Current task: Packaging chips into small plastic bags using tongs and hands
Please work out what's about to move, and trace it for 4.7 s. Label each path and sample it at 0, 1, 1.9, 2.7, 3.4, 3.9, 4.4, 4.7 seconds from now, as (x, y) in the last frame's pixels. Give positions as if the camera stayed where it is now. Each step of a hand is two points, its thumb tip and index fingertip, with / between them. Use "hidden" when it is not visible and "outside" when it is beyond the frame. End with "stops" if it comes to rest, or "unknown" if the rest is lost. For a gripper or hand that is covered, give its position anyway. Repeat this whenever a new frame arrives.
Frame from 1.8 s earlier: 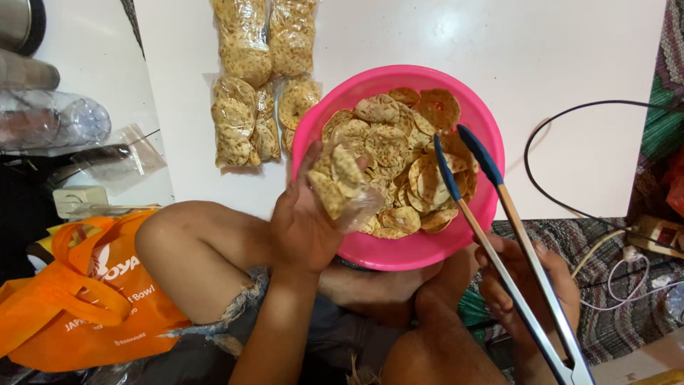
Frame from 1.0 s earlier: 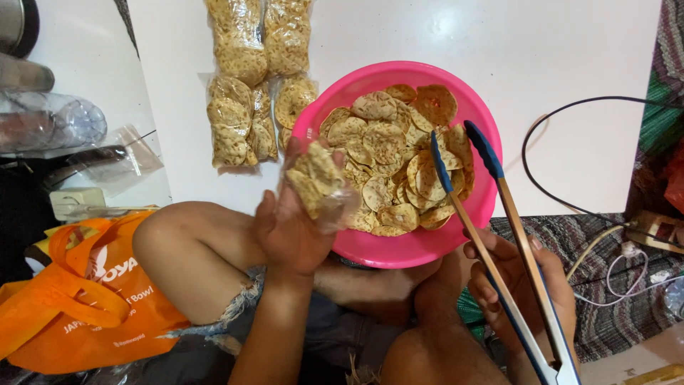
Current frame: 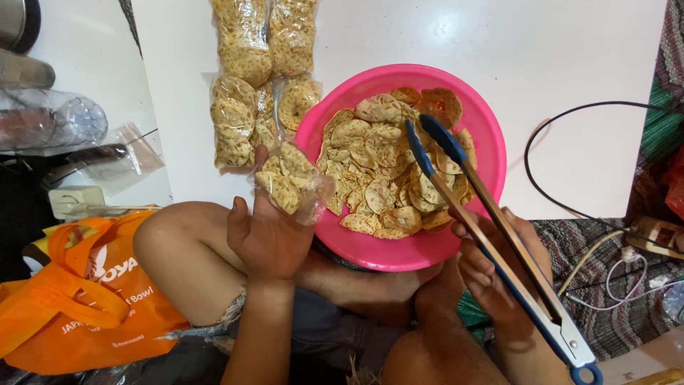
metal tongs with blue tips: (497, 241) (487, 262) (496, 180) (464, 277) (458, 283) (455, 265) (447, 266) (444, 257)
small clear plastic bag of chips: (292, 183) (291, 181) (293, 184) (315, 152) (334, 166) (331, 161) (338, 161) (352, 162)
large round chip: hidden hidden hidden (373, 181) (355, 205) (349, 193) (345, 186) (350, 174)
left hand: (243, 201)/(267, 147) (241, 201)/(265, 146) (242, 205)/(266, 148) (276, 160)/(295, 118) (338, 179)/(315, 124) (334, 185)/(322, 122) (337, 186)/(308, 112) (349, 195)/(318, 128)
right hand: (512, 214)/(466, 218) (514, 245)/(462, 249) (454, 135)/(440, 169) (486, 297)/(465, 269) (481, 298)/(460, 272) (479, 283)/(459, 256) (468, 282)/(448, 254) (464, 275)/(446, 251)

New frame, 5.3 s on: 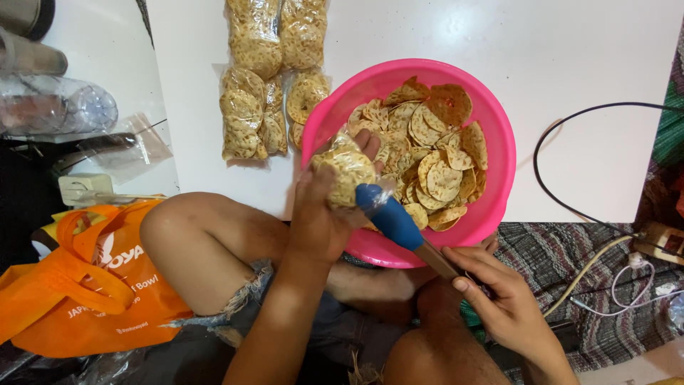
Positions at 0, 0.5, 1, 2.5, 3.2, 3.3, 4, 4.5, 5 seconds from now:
metal tongs with blue tips: (440, 263) (443, 264) (490, 271) (498, 253) (521, 224) (521, 213) (519, 203) (560, 180) (512, 227)
small clear plastic bag of chips: (347, 174) (345, 169) (314, 166) (309, 199) stops
large round chip: (345, 176) (341, 167) (309, 153) hidden hidden hidden hidden hidden hidden
left hand: (344, 175)/(346, 132) (352, 179)/(350, 136) (275, 151)/(307, 111) (261, 183)/(298, 145) (273, 189)/(302, 148) stops
right hand: (456, 282)/(442, 256) (459, 286)/(448, 259) (520, 298)/(480, 266) (503, 286)/(520, 236) (465, 189)/(471, 151) (463, 176)/(487, 148) (463, 196)/(446, 166) (549, 218)/(560, 147) (454, 224)/(435, 191)

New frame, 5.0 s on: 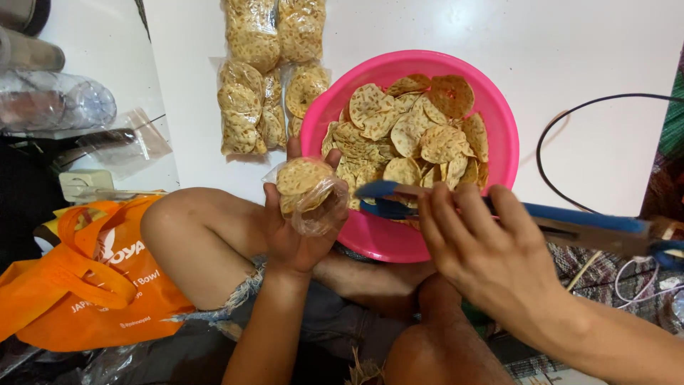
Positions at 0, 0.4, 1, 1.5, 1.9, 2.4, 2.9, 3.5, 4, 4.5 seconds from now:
metal tongs with blue tips: (513, 219) (567, 175) (529, 209) (571, 133) (537, 219) (532, 218) (518, 201) (521, 213) (527, 235) (477, 252)
small clear plastic bag of chips: (309, 194) (308, 192) (309, 191) (311, 189) (311, 189) (312, 192) (309, 187) (310, 188) (311, 186) (322, 183)
small chip piece: hidden hidden hidden hidden hidden hidden hidden hidden (364, 193) (331, 206)
left hand: (267, 186)/(296, 139) (267, 184)/(296, 137) (268, 184)/(296, 137) (270, 183)/(299, 136) (270, 181)/(300, 135) (269, 185)/(299, 139) (264, 178)/(297, 134) (266, 177)/(300, 134) (268, 174)/(301, 132) (284, 179)/(310, 136)
right hand: (453, 216)/(434, 183) (558, 207)/(579, 153) (496, 202)/(480, 173) (565, 157)/(588, 113) (531, 231)/(547, 189) (489, 209)/(474, 173) (520, 211)/(519, 178) (472, 195)/(465, 168) (535, 256)/(557, 235) (502, 296)/(496, 256)

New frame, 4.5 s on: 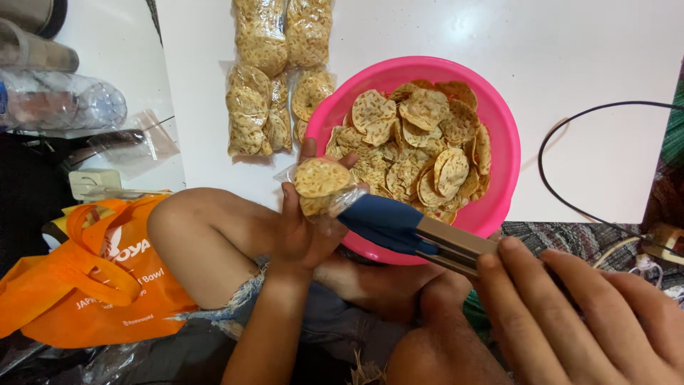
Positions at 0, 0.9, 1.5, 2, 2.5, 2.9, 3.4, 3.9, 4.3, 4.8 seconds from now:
metal tongs with blue tips: (476, 257) (470, 257) (523, 223) (514, 215) (516, 192) (515, 178) (517, 141) (515, 191) (526, 267) (496, 247)
small clear plastic bag of chips: (324, 187) (318, 187) (300, 197) (305, 195) (305, 196) (307, 197) (305, 198) (307, 198) (325, 189) (338, 195)
small orange-brown chip piece: hidden hidden hidden hidden hidden hidden hidden (368, 191) (368, 235) hidden
left hand: (286, 183)/(312, 141) (275, 179)/(313, 142) (244, 197)/(306, 142) (249, 197)/(303, 141) (250, 197)/(303, 142) (251, 197)/(304, 142) (250, 199)/(303, 143) (252, 196)/(307, 144) (272, 192)/(321, 143) (285, 215)/(330, 151)
right hand: (501, 301)/(495, 261) (505, 309)/(472, 268) (489, 227)/(493, 190) (457, 201)/(458, 183) (456, 181)/(463, 170) (449, 174)/(459, 165) (439, 167)/(446, 163) (492, 196)/(486, 170) (557, 289)/(590, 283) (529, 276)/(537, 266)

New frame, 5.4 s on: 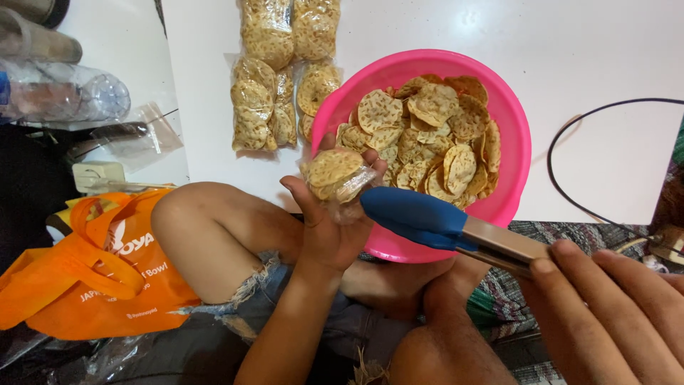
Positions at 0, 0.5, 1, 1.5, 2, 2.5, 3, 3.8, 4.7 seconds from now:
metal tongs with blue tips: (508, 249) (502, 247) (523, 230) (522, 219) (571, 170) (530, 222) (516, 214) (522, 254) (522, 253)
small clear plastic bag of chips: (339, 181) (327, 181) (296, 188) stops
left hand: (288, 185)/(333, 138) (268, 182)/(325, 137) (252, 172)/(298, 139) stops
right hand: (537, 279)/(542, 263) (537, 273)/(550, 257) (496, 233)/(497, 199) (475, 202)/(470, 185) (577, 201)/(614, 158) (493, 220)/(473, 194) (484, 207)/(482, 187) (459, 235)/(461, 200) (473, 236)/(477, 206)

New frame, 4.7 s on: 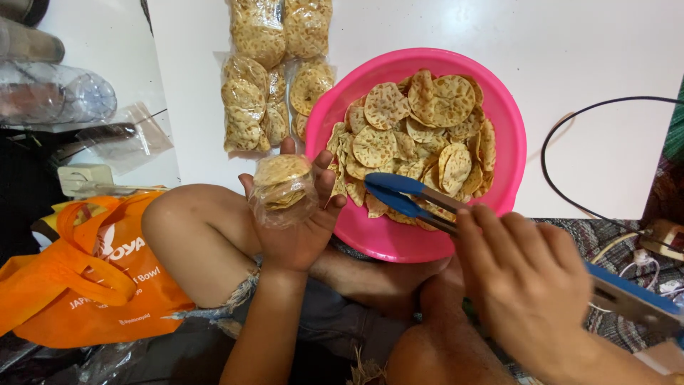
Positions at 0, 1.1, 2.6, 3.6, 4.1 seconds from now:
metal tongs with blue tips: (513, 251) (524, 235) (514, 263) (511, 259) (480, 265)
small clear plastic bag of chips: (283, 188) (284, 186) (284, 187) (283, 186) (319, 190)
small chip piece: hidden hidden hidden (364, 193) (325, 218)
left hand: (240, 174)/(289, 140) (243, 171)/(291, 139) (243, 171)/(290, 140) (244, 170)/(290, 137) (271, 179)/(322, 145)
right hand: (464, 235)/(467, 206) (475, 236)/(476, 191) (463, 251)/(455, 216) (496, 265)/(499, 234) (509, 307)/(510, 281)

